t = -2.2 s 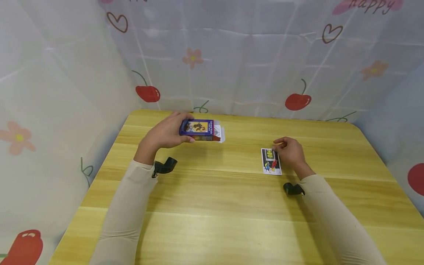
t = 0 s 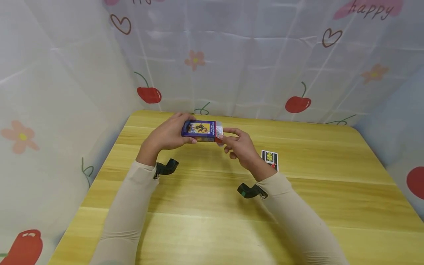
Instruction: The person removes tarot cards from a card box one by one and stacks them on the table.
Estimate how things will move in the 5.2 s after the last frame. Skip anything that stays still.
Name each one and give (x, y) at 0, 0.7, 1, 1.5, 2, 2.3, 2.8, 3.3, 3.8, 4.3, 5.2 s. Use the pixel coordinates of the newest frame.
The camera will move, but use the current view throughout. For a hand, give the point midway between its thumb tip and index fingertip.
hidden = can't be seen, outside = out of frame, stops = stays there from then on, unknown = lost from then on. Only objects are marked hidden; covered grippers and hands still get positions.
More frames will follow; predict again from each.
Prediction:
tarot card with gray arch: (219, 132) (223, 130) (225, 128) (227, 129) (241, 131) (253, 143) (271, 160) (269, 163) stops
right hand: (224, 132) (235, 129) (241, 127) (241, 128) (259, 126) (268, 131) (279, 148) (276, 150) (276, 150) (267, 140) (230, 131)

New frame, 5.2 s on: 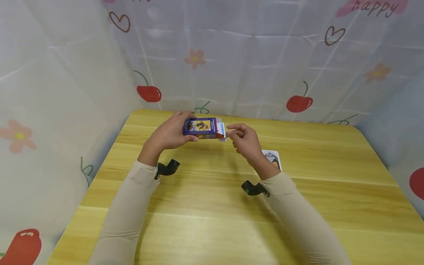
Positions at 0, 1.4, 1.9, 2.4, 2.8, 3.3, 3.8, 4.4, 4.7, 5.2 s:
white tarot card with red juggler: (221, 129) (234, 130) (249, 141) (273, 159) (273, 162) stops
right hand: (230, 130) (250, 129) (266, 133) (280, 144) (277, 148) (276, 148) (276, 149) (242, 131) (226, 128) (222, 133)

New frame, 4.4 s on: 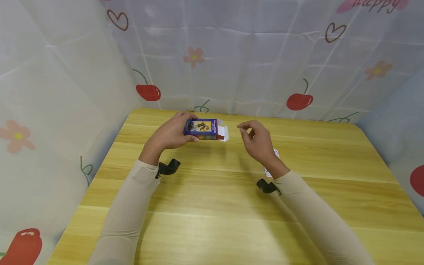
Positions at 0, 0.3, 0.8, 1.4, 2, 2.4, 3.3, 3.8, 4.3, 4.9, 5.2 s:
yellow tarot card with red-robed figure: hidden hidden hidden (220, 129) (218, 130) (229, 129) (258, 149) (267, 160) stops
right hand: (241, 130) (225, 127) (221, 132) (227, 130) (238, 128) (248, 128) (270, 132) (275, 144) (274, 147) (275, 148) (272, 144)

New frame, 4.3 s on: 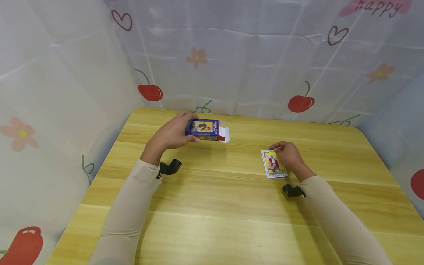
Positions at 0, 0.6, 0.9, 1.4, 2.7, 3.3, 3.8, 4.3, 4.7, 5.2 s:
dark tarot card with red figure: hidden hidden hidden hidden (223, 132) (224, 131) (224, 131) (229, 129) (242, 129) (265, 143)
right hand: (275, 149) (276, 149) (273, 146) (240, 128) (228, 131) (234, 129) (233, 130) (246, 127) (262, 126) (277, 129)

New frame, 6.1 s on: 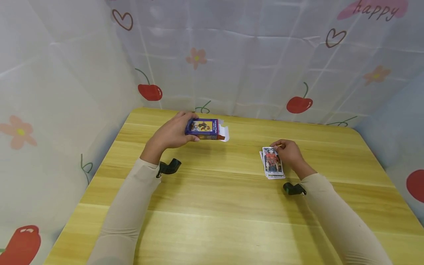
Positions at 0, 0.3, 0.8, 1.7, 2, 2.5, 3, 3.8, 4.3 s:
white tarot card with figure and yellow-green bush: hidden hidden hidden hidden hidden (224, 132) (225, 133) (231, 131) (243, 133)
right hand: (276, 147) (274, 149) (273, 150) (232, 130) (226, 131) (226, 130) (233, 130) (247, 130) (260, 127)

